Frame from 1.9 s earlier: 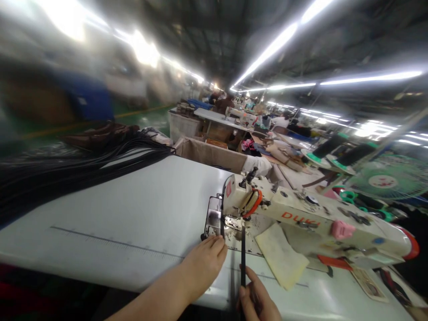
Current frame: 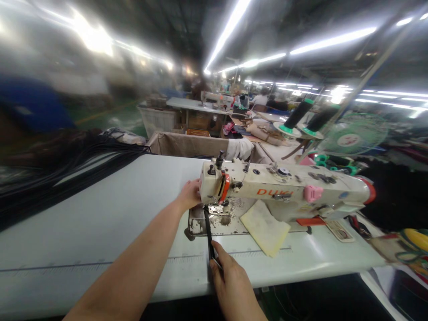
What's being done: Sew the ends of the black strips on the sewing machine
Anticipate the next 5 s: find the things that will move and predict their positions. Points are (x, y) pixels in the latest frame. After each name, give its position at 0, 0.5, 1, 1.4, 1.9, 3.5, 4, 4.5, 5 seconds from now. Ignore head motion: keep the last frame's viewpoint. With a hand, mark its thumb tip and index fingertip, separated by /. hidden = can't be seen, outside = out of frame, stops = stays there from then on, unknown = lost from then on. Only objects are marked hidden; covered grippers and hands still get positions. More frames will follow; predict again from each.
long black strip: hidden hidden hidden (164, 186) (144, 202) hidden hidden hidden hidden
long black strip: (210, 239) (210, 239) (209, 236) (205, 222) (205, 222) (206, 213) (207, 216) (207, 214) (207, 220)
small thread snips: (217, 262) (216, 257) (215, 239) (193, 235) (178, 231) (208, 245) (208, 245) (207, 246) (206, 249)
right hand: (215, 260)/(211, 240) (214, 257)/(210, 238) (216, 244)/(211, 238) (192, 229)/(188, 241) (177, 222)/(174, 238) (213, 244)/(208, 226) (213, 245)/(208, 228) (213, 246)/(208, 227) (213, 249)/(208, 229)

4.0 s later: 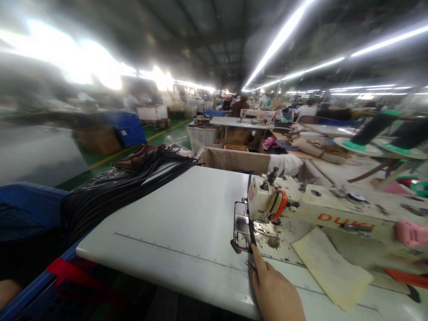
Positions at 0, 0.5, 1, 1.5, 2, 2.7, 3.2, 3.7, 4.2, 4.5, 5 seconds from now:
long black strip: (252, 234) (252, 232) (253, 238) (253, 242) (252, 231) (248, 201) (246, 180) (245, 177) (240, 170) (227, 186) (220, 193)
small thread snips: (253, 267) (252, 267) (251, 270) (268, 275) (270, 272) (270, 277) (268, 275) stops
right hand: (259, 268)/(252, 248) (259, 269)/(253, 247) (259, 273)/(253, 248) (264, 270)/(262, 252) (271, 271)/(264, 258) (273, 277)/(263, 259) (272, 278)/(263, 259) (272, 279)/(262, 259) (273, 280)/(263, 262) stops

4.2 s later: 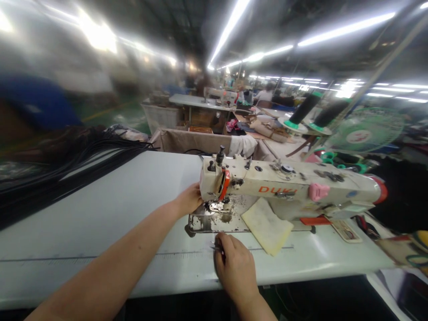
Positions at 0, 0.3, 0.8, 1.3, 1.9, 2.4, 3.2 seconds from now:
long black strip: (195, 151) (181, 170) (173, 178) (168, 191) (183, 219) (154, 227) hidden
small thread snips: (219, 249) (218, 249) (218, 249) (219, 248) (229, 249) hidden hidden
left hand: (207, 195)/(214, 193) (198, 202)/(201, 203) (196, 209)/(200, 209) (203, 224)/(205, 217) (207, 254)/(211, 226) (209, 245)/(213, 235) unknown
right hand: (224, 250)/(217, 236) (224, 250)/(217, 238) (224, 250)/(216, 238) (224, 249)/(216, 237) (229, 250)/(221, 239) (272, 283)/(264, 278) outside

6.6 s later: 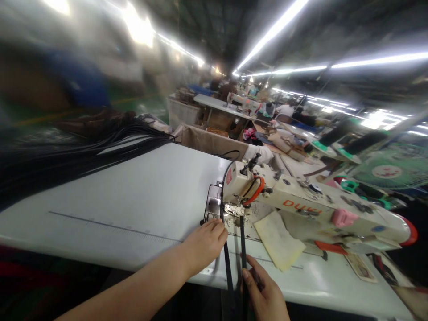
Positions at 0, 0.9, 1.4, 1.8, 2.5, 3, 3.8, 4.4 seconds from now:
long black strip: (223, 218) (222, 193) (222, 207) (223, 209) hidden hidden (220, 173) (195, 174)
long black strip: (244, 263) (241, 260) (240, 259) (240, 259) (225, 242) (223, 236) (223, 236) (225, 219)
small thread snips: hidden hidden hidden hidden (234, 267) (230, 255) (232, 250) (213, 234)
left hand: (221, 236)/(226, 232) (223, 236)/(226, 232) (219, 227)/(224, 224) (217, 222)/(224, 216) unknown
right hand: (244, 267)/(241, 255) (240, 266)/(238, 255) (240, 266)/(237, 254) (241, 265)/(236, 254) (228, 261)/(224, 240) (226, 249)/(222, 233) (229, 249)/(227, 232) (214, 233)/(208, 236)

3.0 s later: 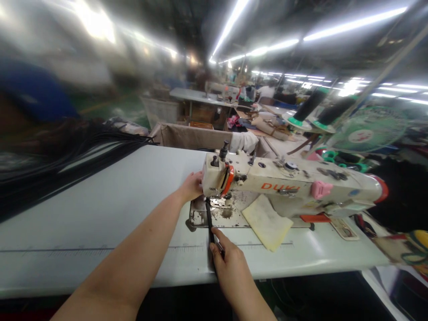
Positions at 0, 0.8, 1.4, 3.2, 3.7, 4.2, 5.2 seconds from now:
long black strip: hidden (201, 167) (170, 174) hidden hidden hidden hidden
long black strip: (211, 230) (210, 230) (208, 214) (209, 207) (209, 205) (209, 210) (212, 228)
small thread snips: (219, 247) (221, 242) (196, 232) (210, 238) (210, 238) (208, 238) (227, 240)
right hand: (214, 242)/(211, 227) (217, 242)/(214, 226) (196, 231)/(192, 235) (212, 235)/(210, 217) (214, 235)/(210, 218) (214, 238)/(210, 218) (226, 235)/(225, 224)

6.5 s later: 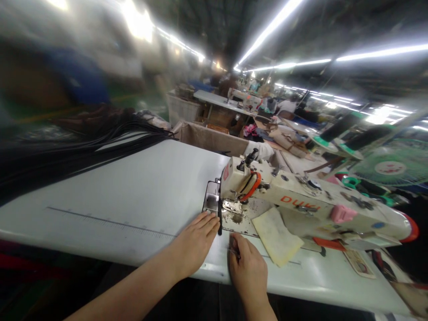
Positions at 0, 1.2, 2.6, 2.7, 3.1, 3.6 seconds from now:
long black strip: (219, 207) (221, 204) (181, 163) (176, 171) (173, 181) (187, 198)
left hand: (213, 236)/(221, 223) (204, 215)/(221, 208) (212, 201)/(215, 202) (212, 204)/(215, 206) (212, 211)/(214, 211) (211, 228)/(219, 214)

